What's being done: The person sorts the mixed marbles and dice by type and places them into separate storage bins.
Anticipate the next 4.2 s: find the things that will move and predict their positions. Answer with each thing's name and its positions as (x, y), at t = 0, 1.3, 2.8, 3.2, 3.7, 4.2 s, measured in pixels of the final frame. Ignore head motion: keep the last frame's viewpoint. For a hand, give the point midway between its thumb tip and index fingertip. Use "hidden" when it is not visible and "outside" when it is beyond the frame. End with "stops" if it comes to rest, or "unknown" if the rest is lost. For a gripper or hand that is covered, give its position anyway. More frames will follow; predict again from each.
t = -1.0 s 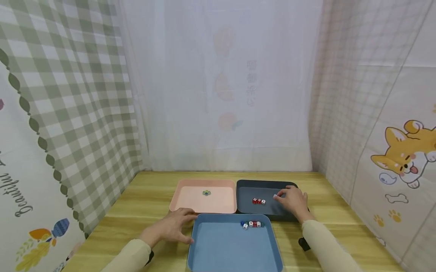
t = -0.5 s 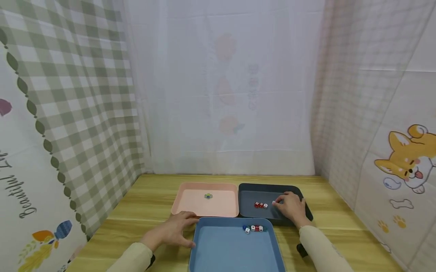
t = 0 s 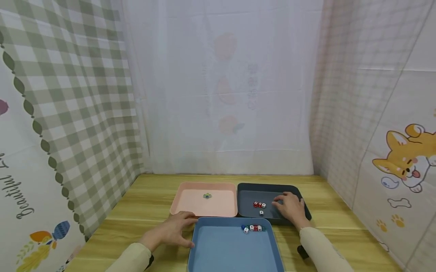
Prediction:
right hand: (279, 205) (261, 213) (252, 234) stops

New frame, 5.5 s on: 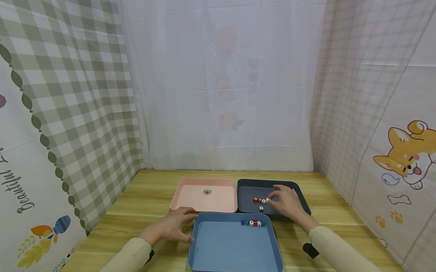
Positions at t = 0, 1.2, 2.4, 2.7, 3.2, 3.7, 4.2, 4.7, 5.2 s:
right hand: (273, 204) (278, 200) (280, 198) (276, 199) (268, 203) (257, 214) (257, 224) (258, 229) (255, 230)

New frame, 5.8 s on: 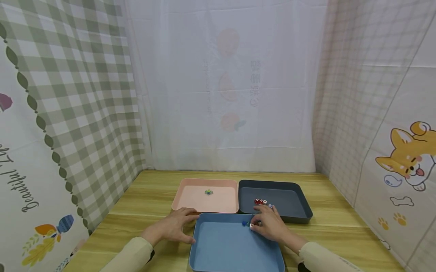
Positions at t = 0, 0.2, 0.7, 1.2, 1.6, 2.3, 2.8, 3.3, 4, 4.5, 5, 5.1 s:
white die: (251, 225) (251, 224) (251, 221) (252, 218) (256, 212) (267, 201) (277, 197) (279, 199) (275, 199) stops
right hand: (256, 230) (256, 229) (257, 226) (257, 223) (261, 216) (272, 205) (283, 200) (285, 201) (281, 201) (280, 200) stops

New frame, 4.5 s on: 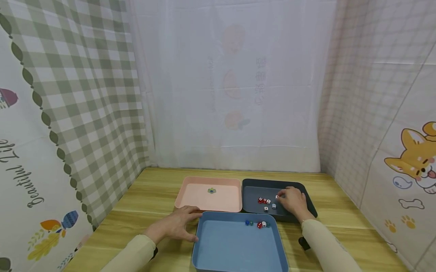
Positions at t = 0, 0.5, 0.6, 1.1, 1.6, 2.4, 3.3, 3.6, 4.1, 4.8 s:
right hand: (284, 200) (283, 197) (283, 197) (284, 197) (281, 199) (274, 206) (265, 227) (266, 229) (264, 232) (266, 221)

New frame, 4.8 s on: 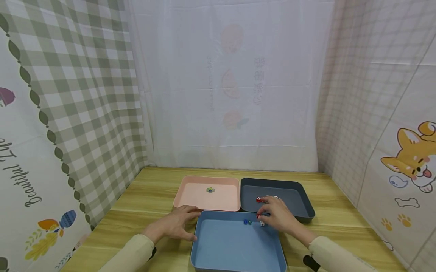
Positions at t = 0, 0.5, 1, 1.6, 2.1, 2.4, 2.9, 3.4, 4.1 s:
red die: (258, 216) (263, 212) (270, 205) (278, 199) (285, 197) (284, 197) (282, 198) (282, 201) (282, 203)
right hand: (264, 221) (269, 217) (275, 209) (284, 202) (290, 200) stops

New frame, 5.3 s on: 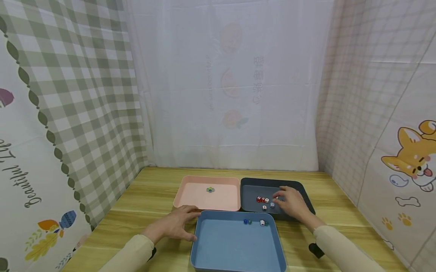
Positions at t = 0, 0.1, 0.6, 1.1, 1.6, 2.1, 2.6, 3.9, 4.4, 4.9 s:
white die: (262, 222) (262, 222) (262, 222) (262, 222) (260, 225) (259, 226) (259, 224) (270, 203) (276, 199) (280, 197)
right hand: (279, 202) (277, 204) (266, 219) (267, 226) (267, 229) (265, 231) (265, 228) (276, 206) (281, 202) (285, 200)

